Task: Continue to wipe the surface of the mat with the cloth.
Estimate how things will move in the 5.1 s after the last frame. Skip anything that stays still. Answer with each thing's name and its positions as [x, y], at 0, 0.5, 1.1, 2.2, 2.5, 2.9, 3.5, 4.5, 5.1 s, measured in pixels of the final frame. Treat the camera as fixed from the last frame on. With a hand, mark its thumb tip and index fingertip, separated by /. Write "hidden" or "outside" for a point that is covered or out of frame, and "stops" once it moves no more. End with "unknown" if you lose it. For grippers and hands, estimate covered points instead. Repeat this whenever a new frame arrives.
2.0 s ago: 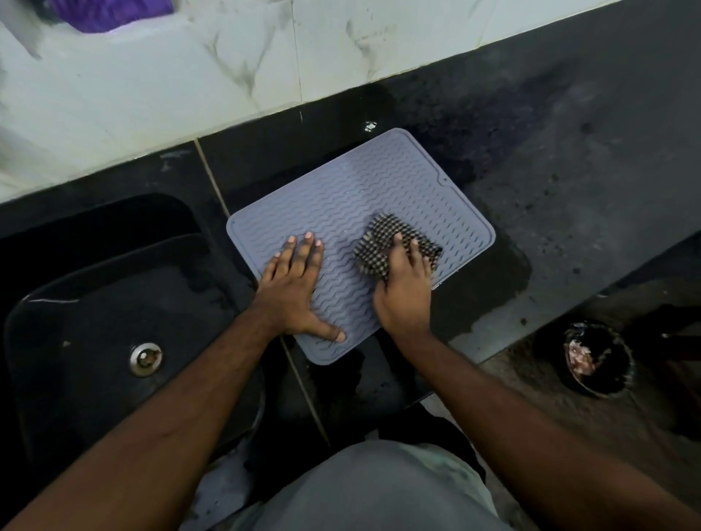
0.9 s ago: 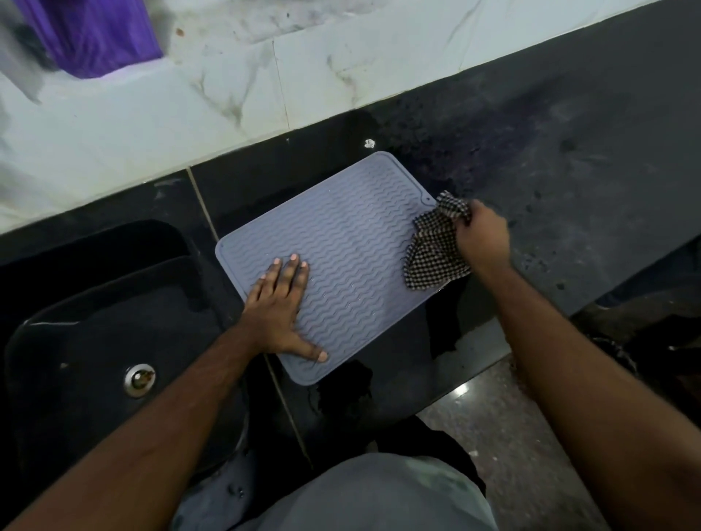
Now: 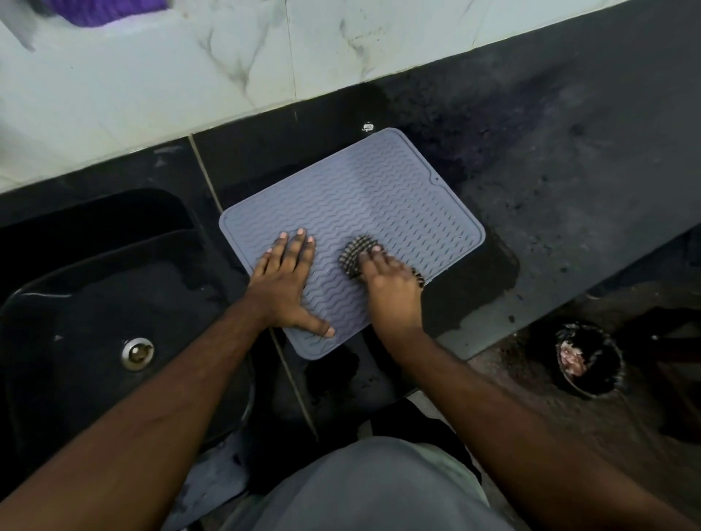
black and white checkered cloth: [372, 262] [335, 299] [324, 306] [420, 262] [446, 211] [325, 290] [353, 275] [422, 194] [313, 217]
left hand: [337, 332]/[311, 235] [333, 335]/[312, 237] [325, 343]/[311, 239] [327, 345]/[312, 236] [325, 344]/[310, 236] [316, 336]/[279, 281] [313, 340]/[274, 279] [337, 316]/[281, 245] [328, 284]/[267, 230]
right hand: [372, 279]/[370, 260] [351, 311]/[328, 302] [331, 328]/[307, 318] [435, 255]/[412, 261] [474, 228]/[443, 201] [338, 288]/[312, 262] [373, 281]/[345, 281] [432, 206]/[411, 203] [325, 234]/[300, 226]

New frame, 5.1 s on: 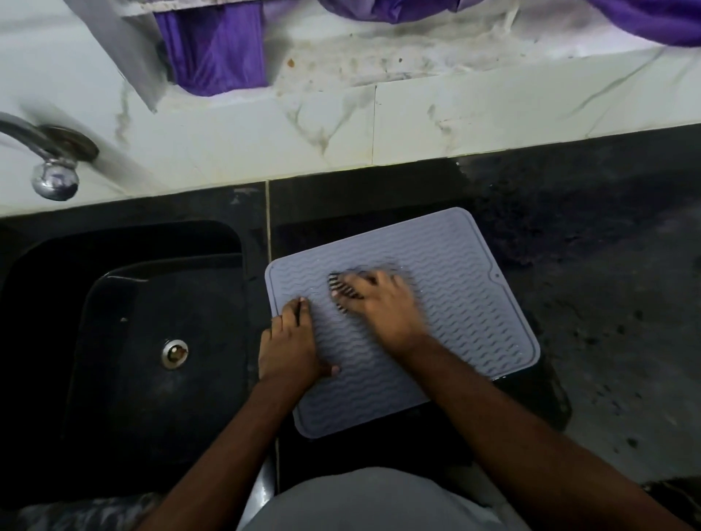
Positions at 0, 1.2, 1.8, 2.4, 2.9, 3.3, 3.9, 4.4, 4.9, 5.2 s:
black and white checkered cloth: [348, 289] [379, 260] [427, 253] [297, 261] [460, 215] [443, 241] [363, 287] [493, 254] [484, 273] [492, 327]
left hand: [342, 363]/[301, 292] [337, 367]/[285, 308] [333, 374]/[284, 305] [351, 334]/[307, 274] [352, 337]/[299, 276] [352, 338]/[302, 272] [351, 336]/[300, 272] [371, 327]/[341, 278] [440, 374]/[406, 301] [467, 368]/[426, 313]
right hand: [355, 309]/[334, 294] [383, 283]/[366, 260] [428, 271]/[418, 253] [296, 266]/[285, 255] [454, 216]/[457, 209] [447, 258]/[435, 238] [371, 302]/[348, 280] [506, 265]/[490, 252] [485, 286]/[472, 272] [497, 322]/[490, 289]

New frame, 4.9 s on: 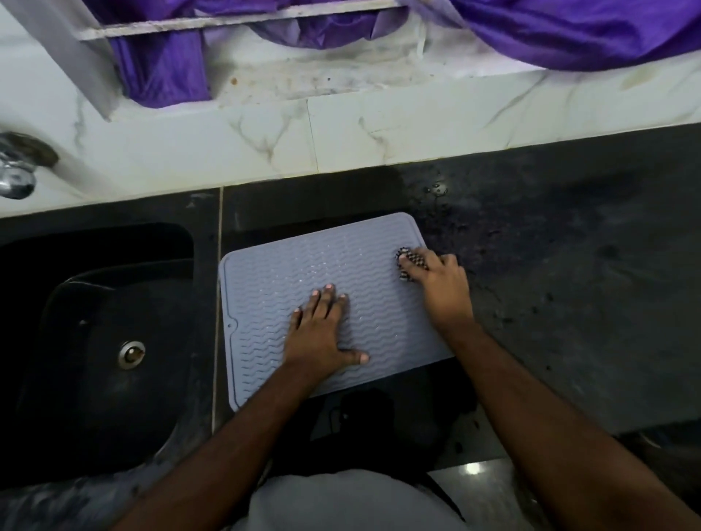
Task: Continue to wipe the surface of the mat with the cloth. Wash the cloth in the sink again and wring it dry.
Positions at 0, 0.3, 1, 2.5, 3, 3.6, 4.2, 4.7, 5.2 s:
black and white checkered cloth: [412, 263] [413, 307] [192, 379] outside outside outside outside outside outside
left hand: [369, 354]/[341, 289] [386, 342]/[356, 297] [197, 403]/[192, 381] outside outside outside outside outside outside
right hand: [411, 274]/[403, 263] [416, 303]/[411, 273] [213, 374]/[196, 372] outside outside outside outside outside outside

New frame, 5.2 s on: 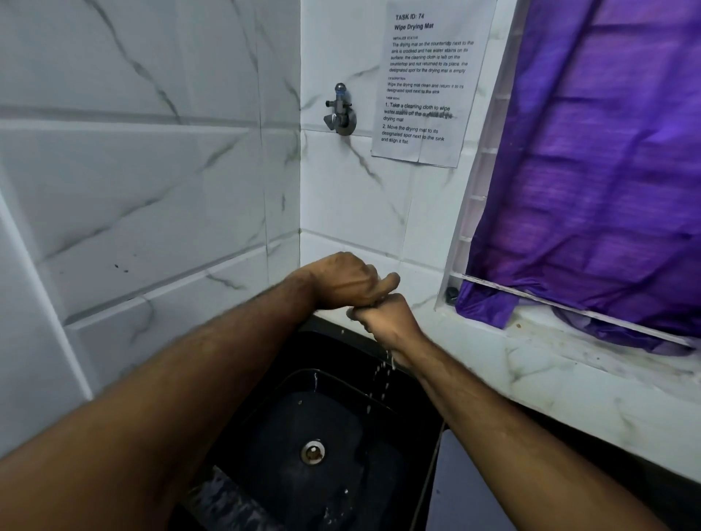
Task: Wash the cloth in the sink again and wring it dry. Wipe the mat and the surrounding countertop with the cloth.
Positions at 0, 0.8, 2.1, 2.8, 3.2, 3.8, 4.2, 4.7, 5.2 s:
black and white checkered cloth: [368, 307] [339, 230] [355, 495] outside outside outside outside outside outside
left hand: [370, 282]/[371, 274] [323, 206]/[321, 211] [370, 501]/[352, 478] [434, 521]/outside outside/[436, 507] outside/[449, 495] outside/[448, 497] stops
right hand: [352, 312]/[362, 304] [330, 245]/[332, 243] [364, 528]/[374, 489] outside outside outside outside outside outside

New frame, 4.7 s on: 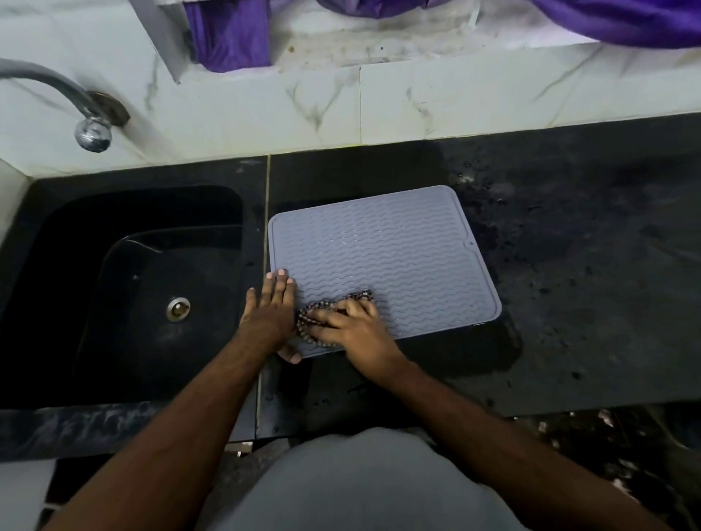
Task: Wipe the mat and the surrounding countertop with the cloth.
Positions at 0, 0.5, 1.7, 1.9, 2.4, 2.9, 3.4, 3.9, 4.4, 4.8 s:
black and white checkered cloth: [326, 317] [470, 297] [488, 297] [522, 288] [470, 266] [381, 284] [349, 269] [344, 234] [313, 263] [307, 211]
left hand: [292, 363]/[283, 278] [291, 362]/[284, 277] [310, 307]/[307, 260] [309, 307]/[308, 261] [311, 330]/[313, 267] [371, 254]/[380, 261] [322, 236]/[339, 219] [327, 221]/[314, 194] [295, 240]/[288, 230] [289, 279]/[273, 246]
right hand: [331, 338]/[310, 332] [488, 303]/[464, 304] [503, 316]/[479, 305] [544, 299]/[525, 286] [466, 265]/[474, 264] [370, 284]/[393, 249] [357, 256]/[354, 248] [347, 201]/[343, 194] [309, 250]/[322, 230] [298, 215]/[307, 186]

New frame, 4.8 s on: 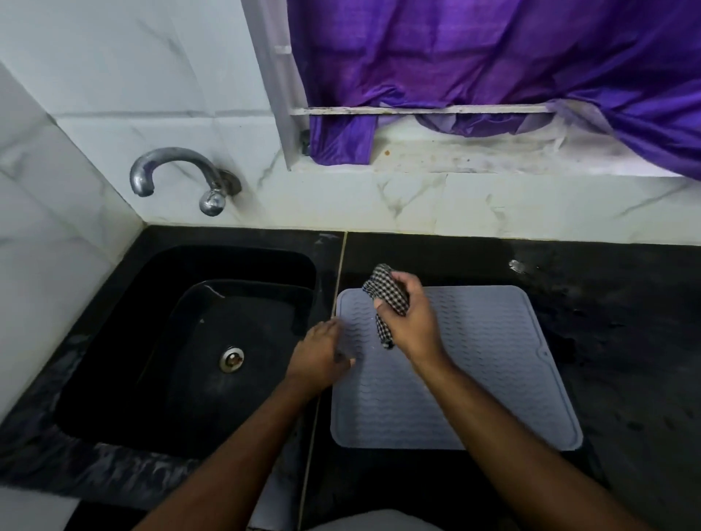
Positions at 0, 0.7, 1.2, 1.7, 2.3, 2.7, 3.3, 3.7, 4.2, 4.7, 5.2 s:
black and white checkered cloth: [386, 298] [340, 292] [344, 285] [405, 267] [354, 276] [407, 291] [390, 295] [492, 319] [431, 323] [464, 312] [452, 349]
left hand: [354, 357]/[341, 320] [351, 366]/[343, 324] [351, 346]/[348, 324] [380, 272]/[388, 296] [338, 282]/[345, 279] [368, 314]/[351, 294] [396, 345]/[363, 293] [393, 348]/[361, 295] [389, 347]/[390, 317] [402, 377]/[376, 330] [391, 401]/[362, 342]
right hand: [377, 301]/[390, 275] [351, 304]/[333, 294] [353, 300]/[335, 291] [407, 284]/[407, 245] [374, 288]/[355, 255] [402, 298]/[402, 279] [378, 307]/[383, 279] [501, 337]/[487, 318] [437, 333]/[423, 308] [476, 326]/[472, 298] [461, 365]/[446, 333]

